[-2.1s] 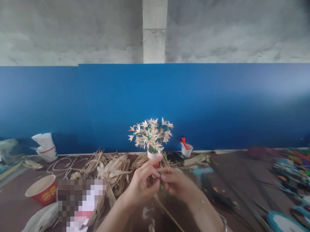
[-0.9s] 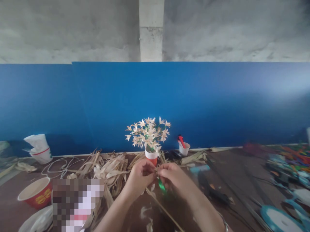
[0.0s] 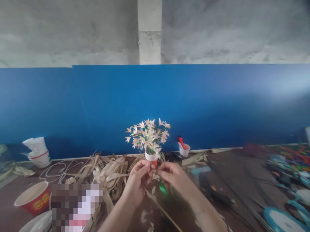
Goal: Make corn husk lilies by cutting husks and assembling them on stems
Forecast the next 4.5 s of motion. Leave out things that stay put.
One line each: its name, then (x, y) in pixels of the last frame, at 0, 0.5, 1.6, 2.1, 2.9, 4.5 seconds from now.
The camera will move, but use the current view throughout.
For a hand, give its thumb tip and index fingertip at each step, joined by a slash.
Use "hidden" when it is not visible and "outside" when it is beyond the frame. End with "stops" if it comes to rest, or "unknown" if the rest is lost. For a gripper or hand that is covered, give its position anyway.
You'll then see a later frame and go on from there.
corn husk lily on thin stem: (155, 172) (158, 170) (150, 183) (149, 191) (155, 192) (163, 205)
left hand: (151, 162)/(148, 166) (158, 167)/(156, 172) (148, 180)/(149, 182) (153, 192)/(154, 198) (158, 196)/(156, 202) (164, 206)/(163, 216)
right hand: (157, 171)/(159, 175) (158, 171)/(159, 175) (150, 186)/(152, 197) (152, 193)/(149, 190) (157, 188)/(160, 195) (162, 195)/(164, 203)

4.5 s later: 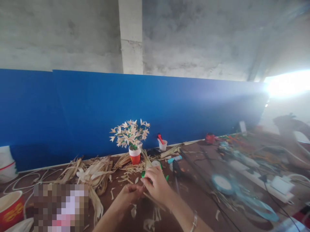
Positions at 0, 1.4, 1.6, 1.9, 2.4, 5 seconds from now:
corn husk lily on thin stem: (143, 186) (137, 179) (136, 179) (137, 179) (127, 174) (126, 173)
black hot glue gun: (176, 169) (146, 163) (145, 162) (149, 161) (142, 175) (174, 166)
left hand: (144, 186)/(144, 195) (138, 180)/(138, 185) (138, 181)/(137, 186) (140, 182)/(138, 188) (128, 175)/(129, 178) (125, 174)/(125, 176)
right hand: (143, 179)/(144, 184) (141, 174)/(142, 168) (140, 173)/(141, 170) (141, 171)/(145, 171) (140, 182)/(143, 174) (183, 174)/(177, 167)

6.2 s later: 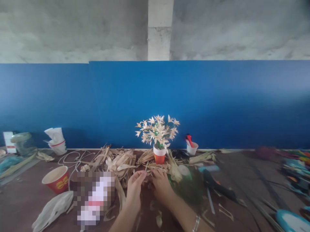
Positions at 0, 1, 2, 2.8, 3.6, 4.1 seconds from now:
corn husk lily on thin stem: (146, 170) (148, 173) (150, 173) (152, 173) stops
left hand: (147, 172)/(146, 175) (148, 174)/(147, 176) (150, 175)/(149, 178) (152, 175)/(150, 179) (154, 179)/(153, 180) (154, 176)/(152, 175)
right hand: (151, 184)/(147, 181) (155, 173)/(152, 173) (157, 171)/(153, 167) (157, 171)/(153, 166) (155, 168)/(154, 169) (155, 167)/(155, 168)

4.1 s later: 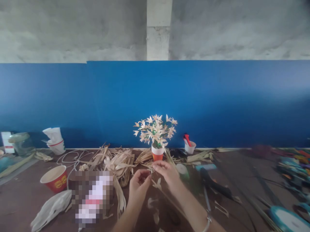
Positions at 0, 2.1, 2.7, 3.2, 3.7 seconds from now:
black hot glue gun: (211, 182) (178, 171) (162, 180) stops
right hand: (153, 165)/(152, 167) (175, 173)/(175, 170) (161, 181)/(165, 185) stops

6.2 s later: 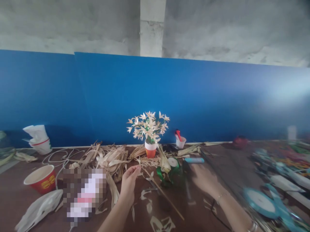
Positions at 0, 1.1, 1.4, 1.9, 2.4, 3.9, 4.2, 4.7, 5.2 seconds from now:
left hand: (142, 167)/(141, 168) (142, 167)/(142, 169) (145, 167)/(144, 170) (145, 169)/(144, 171) (146, 169)/(144, 171) (148, 172)/(146, 173) (148, 172)/(146, 173) (145, 168)/(144, 170) (145, 169)/(145, 170)
right hand: (194, 175)/(187, 168) (149, 167)/(148, 168) (150, 162)/(151, 163) (150, 164)/(150, 164) (151, 163)/(147, 163) (150, 164)/(148, 166) (149, 164)/(148, 166) (156, 157)/(153, 157) (148, 165)/(148, 165)

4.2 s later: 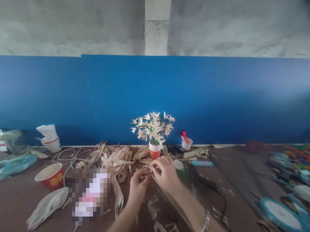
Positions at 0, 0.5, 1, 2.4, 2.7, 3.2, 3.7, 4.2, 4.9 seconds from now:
corn husk lily on thin stem: (150, 169) (148, 166) (149, 164) (150, 167) (150, 166) (146, 165) (147, 165) (147, 165) (148, 167)
black hot glue gun: (198, 176) (198, 176) (198, 176) (198, 176) (198, 176) (198, 176) (198, 176) (195, 168) (159, 180)
left hand: (152, 175)/(150, 175) (148, 170)/(148, 172) (148, 171)/(149, 172) (151, 175)/(150, 177) (152, 175)/(150, 175) (147, 170)/(145, 171) (147, 170)/(146, 171) (148, 170)/(147, 172) (149, 172)/(148, 174)
right hand: (153, 166)/(152, 168) (160, 160)/(157, 159) (152, 167)/(152, 168) (151, 173)/(151, 173) (151, 172)/(150, 172) (150, 169)/(149, 167) (197, 160)/(197, 168) (194, 173)/(192, 166) (161, 183)/(162, 184)

